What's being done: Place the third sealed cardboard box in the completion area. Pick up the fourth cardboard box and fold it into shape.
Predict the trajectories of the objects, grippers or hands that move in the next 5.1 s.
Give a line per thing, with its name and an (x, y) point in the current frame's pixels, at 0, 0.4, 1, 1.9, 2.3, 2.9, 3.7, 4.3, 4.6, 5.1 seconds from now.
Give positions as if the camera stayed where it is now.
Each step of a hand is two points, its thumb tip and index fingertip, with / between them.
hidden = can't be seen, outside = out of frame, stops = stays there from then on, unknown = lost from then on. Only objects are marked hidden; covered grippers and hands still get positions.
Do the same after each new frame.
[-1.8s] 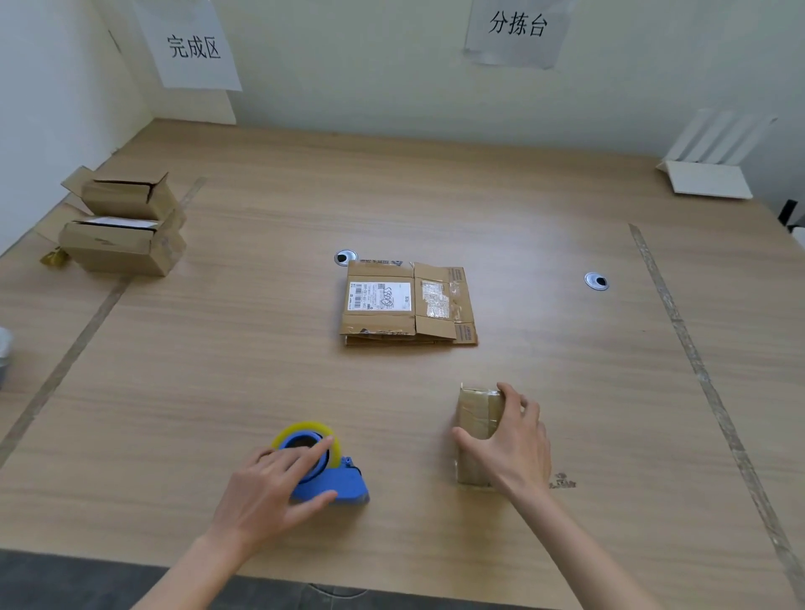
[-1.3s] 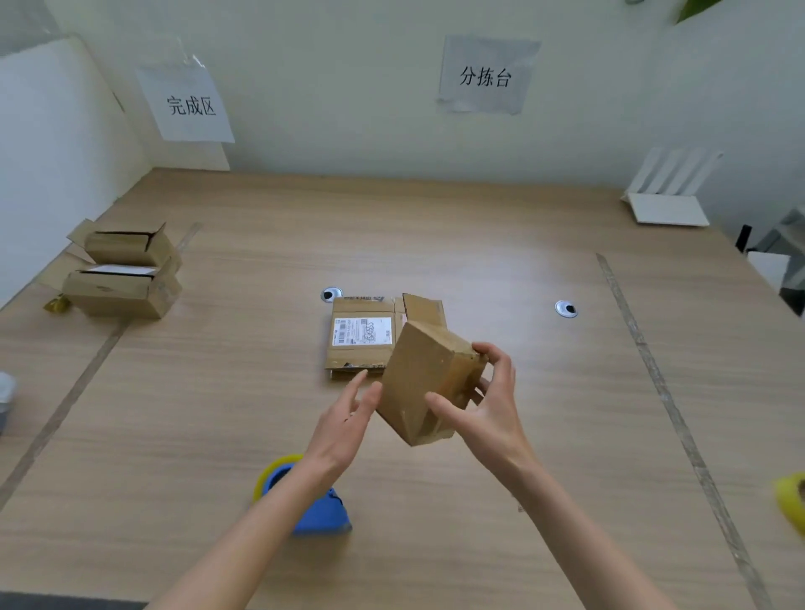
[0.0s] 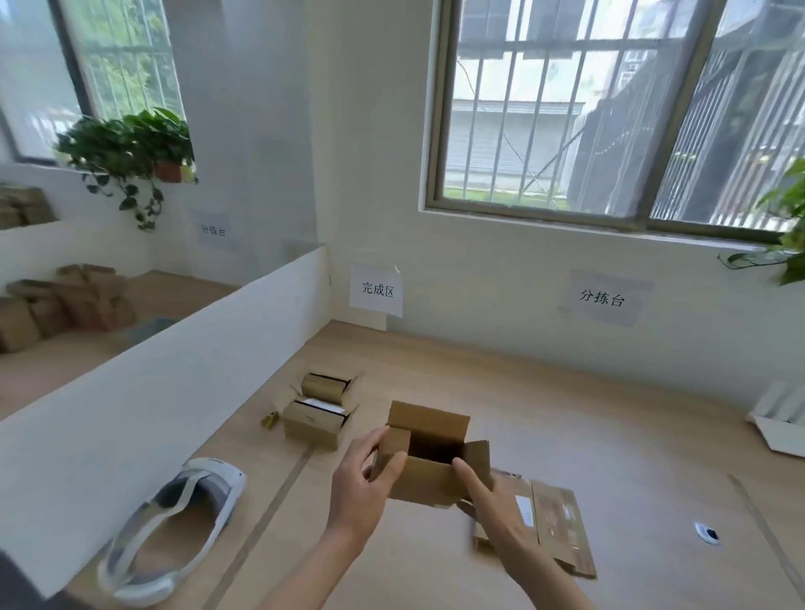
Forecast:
small plain cardboard box: (430, 458) (353, 442) (313, 438) (294, 438) stops
cardboard box with white shipping label: (538, 522) (538, 522) (538, 522) (538, 522) (538, 522) (538, 522) (538, 522) (520, 516) (520, 520) (549, 504)
left hand: (404, 453)/(393, 425) (332, 438)/(322, 417) (299, 435)/(287, 416) (278, 436)/(273, 416) (272, 426)/(267, 404) (387, 431)/(380, 398) (555, 510)/(537, 463) (512, 517)/(487, 486) (515, 523)/(486, 487) (563, 504)/(523, 464)
right hand: (453, 461)/(455, 463) (372, 441)/(371, 446) (315, 439)/(328, 429) (289, 439)/(316, 434) (293, 433)/(322, 423) (410, 449)/(441, 425) (587, 529)/(611, 500) (544, 526)/(565, 509) (533, 519)/(560, 505) (577, 514)/(595, 481)

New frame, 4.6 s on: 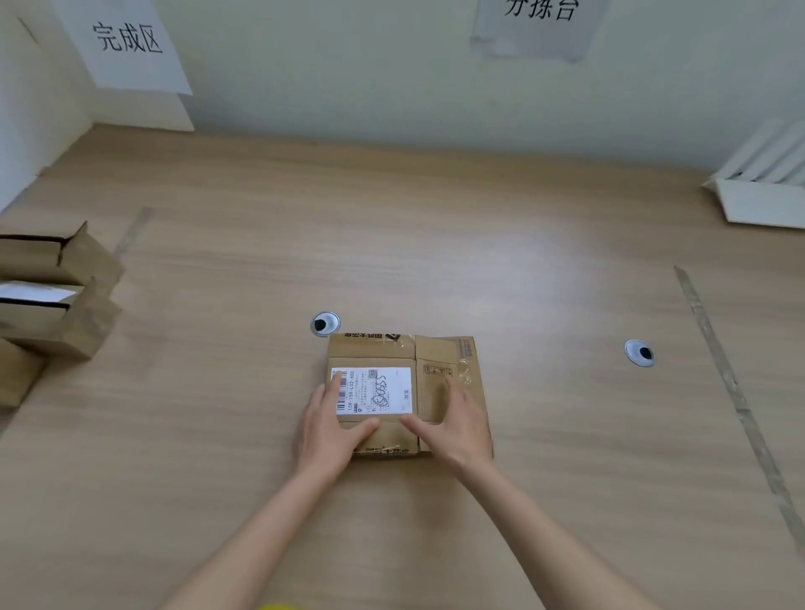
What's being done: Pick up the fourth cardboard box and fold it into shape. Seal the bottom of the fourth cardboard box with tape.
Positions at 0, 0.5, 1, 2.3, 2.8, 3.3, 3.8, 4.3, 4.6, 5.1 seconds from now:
blue tape dispenser with yellow roll: (279, 607) (279, 607) (279, 607) (279, 607) (279, 607) (279, 607) outside outside outside (386, 599)
cardboard box with white shipping label: (398, 394) (421, 385) (488, 486) (496, 570) (486, 569) (474, 563) (459, 545) (459, 545) (459, 553) (468, 570)
left hand: (377, 418)/(335, 371) (432, 415)/(366, 348) (503, 593)/(439, 475) (496, 589)/(456, 592) outside/(469, 560) outside/(443, 592) outside outside outside outside/(448, 589)
right hand: (402, 412)/(449, 372) (457, 428)/(497, 349) (550, 592)/(590, 497) outside outside outside (535, 595)/(498, 580) (535, 598)/(499, 582) outside outside

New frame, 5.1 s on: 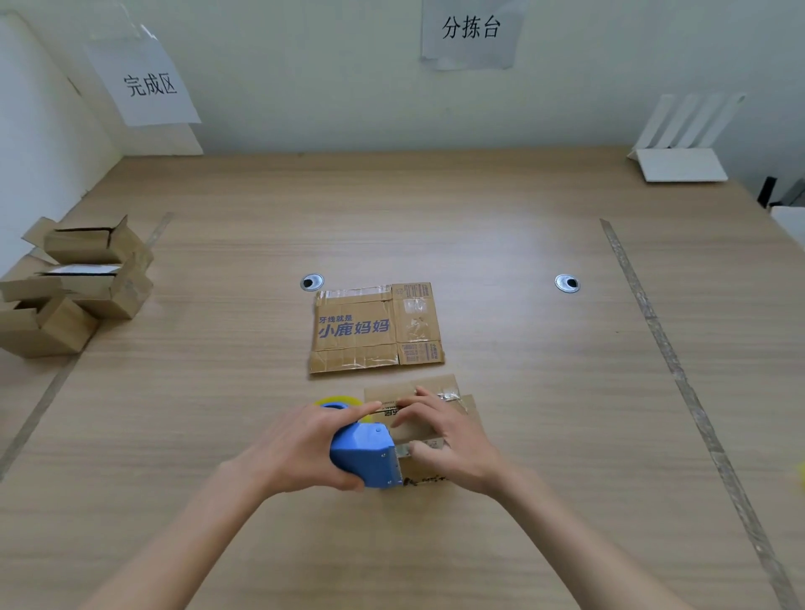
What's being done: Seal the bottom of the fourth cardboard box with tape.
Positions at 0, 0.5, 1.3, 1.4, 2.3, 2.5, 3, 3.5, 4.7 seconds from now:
blue tape dispenser with yellow roll: (356, 445) (357, 442) (337, 430) (340, 423) (319, 413) (312, 423) (332, 430) (331, 418) (328, 427)
cardboard box with white shipping label: (420, 430) (422, 430) (418, 432) (419, 432) (431, 436) (437, 435) (454, 432) (458, 438) (437, 459)
left hand: (362, 481)/(384, 396) (362, 478)/(383, 394) (347, 451)/(358, 383) (352, 447)/(366, 380) (334, 431)/(346, 375) (325, 445)/(341, 387) (349, 446)/(358, 390) (342, 435)/(354, 382) (341, 443)/(355, 390)
right hand: (414, 446)/(395, 430) (399, 447)/(399, 444) (427, 413)/(425, 421) (434, 409)/(431, 420) (468, 384)/(463, 399) (478, 368)/(470, 380) (507, 372)/(497, 391) (518, 379)/(509, 398) (500, 409)/(489, 434)

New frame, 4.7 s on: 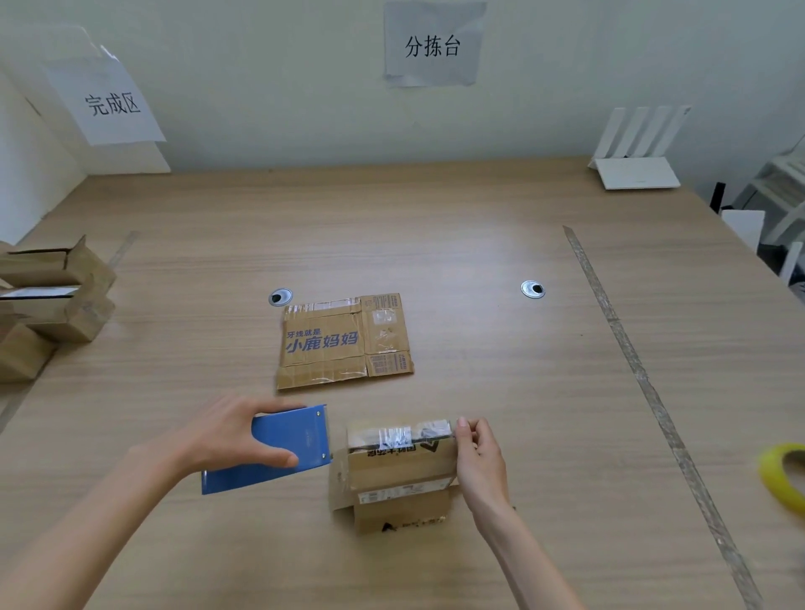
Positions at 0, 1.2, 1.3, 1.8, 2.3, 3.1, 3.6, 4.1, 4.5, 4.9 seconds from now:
blue tape dispenser with yellow roll: (280, 444) (235, 499) (234, 503) (212, 506) (243, 529) (254, 521) (255, 518) (251, 515) (255, 520) (251, 521)
cardboard box with white shipping label: (400, 470) (374, 502) (373, 502) (367, 504) (368, 503) (371, 501) (371, 501) (371, 501) (371, 501) (361, 512)
left hand: (297, 460)/(313, 405) (254, 516)/(267, 452) (253, 516)/(265, 450) (229, 522)/(246, 451) (263, 541)/(275, 491) (274, 529)/(280, 485) (277, 524)/(284, 475) (273, 520)/(280, 470) (277, 529)/(284, 475) (273, 532)/(280, 475)
right hand: (462, 417)/(453, 442) (428, 428)/(431, 460) (425, 429)/(430, 461) (425, 420)/(411, 438) (440, 425)/(428, 441) (444, 428)/(440, 449) (446, 439)/(447, 462) (438, 444)/(440, 470) (426, 488)/(445, 488) (342, 462)/(340, 418)

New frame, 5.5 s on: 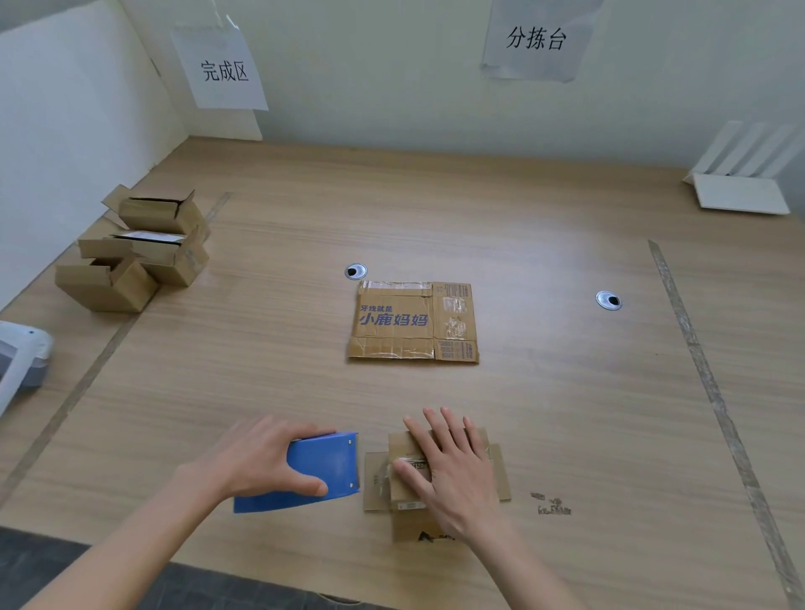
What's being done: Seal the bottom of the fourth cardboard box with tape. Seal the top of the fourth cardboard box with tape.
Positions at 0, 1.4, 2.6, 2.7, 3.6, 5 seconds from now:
blue tape dispenser with yellow roll: (311, 468) (311, 438) (280, 468) (277, 470) (283, 466) (335, 462)
left hand: (328, 485)/(343, 424) (315, 454)/(330, 394) (285, 483)/(302, 419) (282, 489)/(302, 422) (286, 481)/(305, 414) (340, 480)/(358, 415)
right hand: (400, 458)/(408, 415) (400, 422)/(410, 389) (376, 496)/(382, 473) (383, 488)/(387, 467) (408, 486)/(388, 457) (427, 435)/(439, 408)

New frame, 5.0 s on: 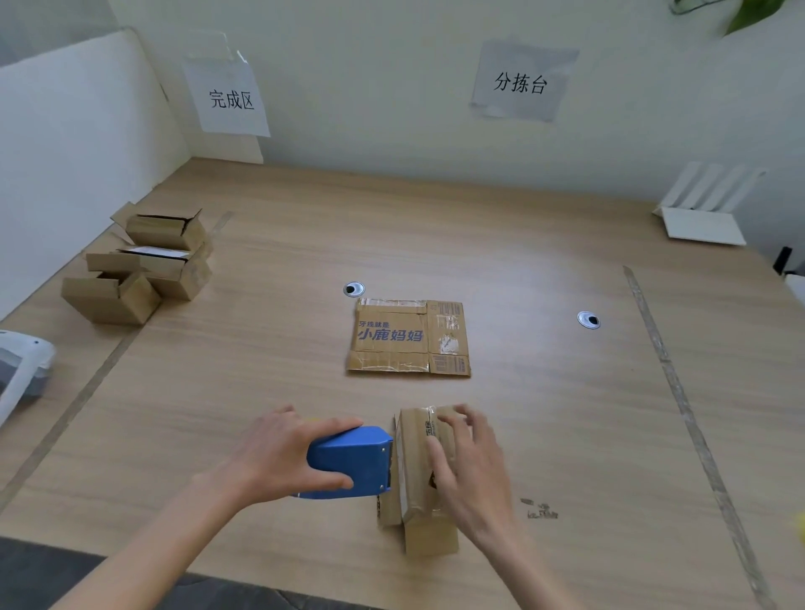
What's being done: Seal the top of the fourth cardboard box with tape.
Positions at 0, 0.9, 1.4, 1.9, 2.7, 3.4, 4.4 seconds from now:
blue tape dispenser with yellow roll: (345, 460) (378, 461) (357, 472) (366, 512) (369, 535) (354, 524) (364, 516)
left hand: (350, 477)/(366, 418) (383, 481)/(399, 418) (365, 485)/(378, 426) (374, 531)/(388, 464) (378, 549)/(386, 475) (368, 533)/(370, 463) (378, 525)/(377, 467)
right hand: (427, 438)/(437, 414) (420, 448)/(415, 431) (459, 459)/(461, 443) (465, 502)/(471, 502) (493, 507)/(495, 510) (481, 501)/(483, 505) (470, 499)/(470, 494)

